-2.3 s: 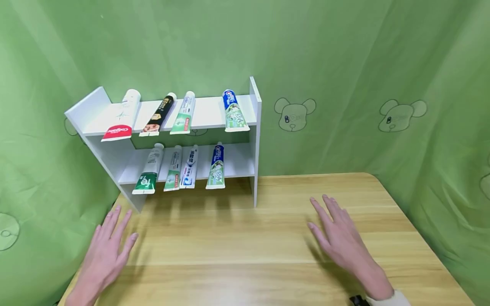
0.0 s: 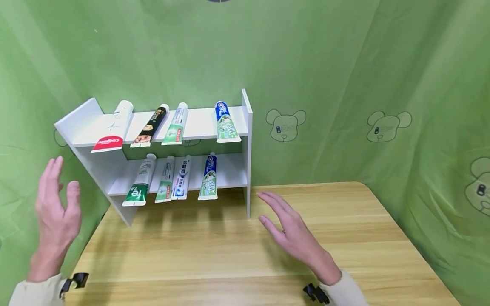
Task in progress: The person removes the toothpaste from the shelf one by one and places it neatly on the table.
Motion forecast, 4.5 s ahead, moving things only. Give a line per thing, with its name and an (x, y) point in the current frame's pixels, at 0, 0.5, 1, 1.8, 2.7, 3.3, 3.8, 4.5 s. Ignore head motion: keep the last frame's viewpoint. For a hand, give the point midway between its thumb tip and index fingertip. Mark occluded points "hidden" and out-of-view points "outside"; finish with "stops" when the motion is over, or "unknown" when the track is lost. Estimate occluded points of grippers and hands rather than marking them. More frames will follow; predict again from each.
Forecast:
left hand: (82, 169) (69, 155) (61, 139) (69, 116) (84, 113) (86, 110) unknown
right hand: (271, 203) (263, 191) (256, 181) (250, 163) (247, 138) (244, 126) (242, 123) (242, 127)

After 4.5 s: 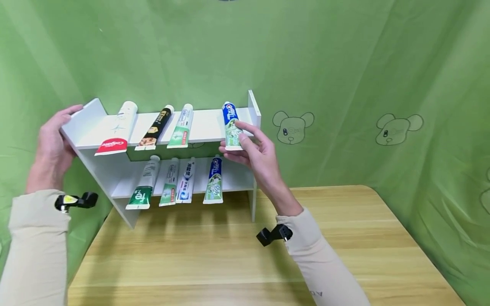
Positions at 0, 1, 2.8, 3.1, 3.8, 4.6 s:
blue and green Crest toothpaste tube: (232, 126) (235, 130) (243, 170) (249, 177) (258, 189) (278, 187)
right hand: (250, 130) (250, 142) (260, 183) (266, 190) (276, 206) (296, 202)

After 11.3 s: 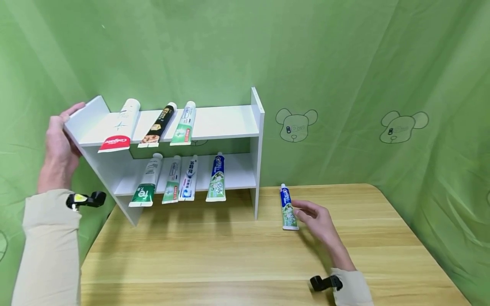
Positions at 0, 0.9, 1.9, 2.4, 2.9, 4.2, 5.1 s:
right hand: (305, 205) (287, 207) (273, 211) (258, 209) (246, 206) (223, 167) (208, 142)

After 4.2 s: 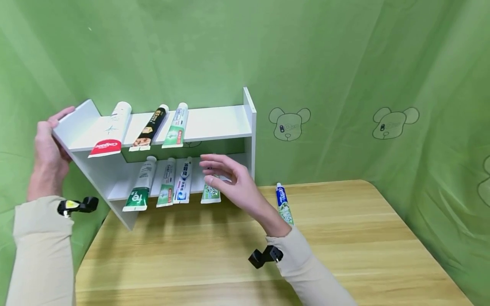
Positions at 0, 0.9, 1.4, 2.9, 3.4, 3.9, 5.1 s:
white and light green toothpaste tube: (178, 126) (178, 126) (177, 126) (179, 131) (184, 141) (191, 147) (206, 179)
right hand: (217, 168) (201, 144) (191, 135) (192, 147) (197, 156) (203, 164) (219, 195)

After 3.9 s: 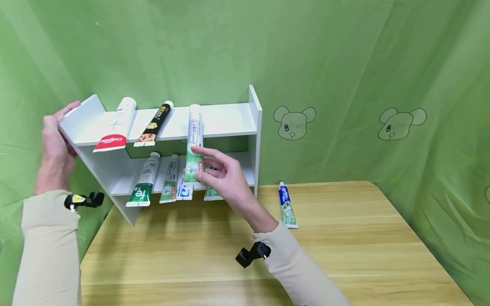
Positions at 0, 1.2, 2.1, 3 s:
white and light green toothpaste tube: (195, 144) (207, 177) (227, 191) (251, 191)
right hand: (207, 162) (223, 193) (242, 206) (268, 206)

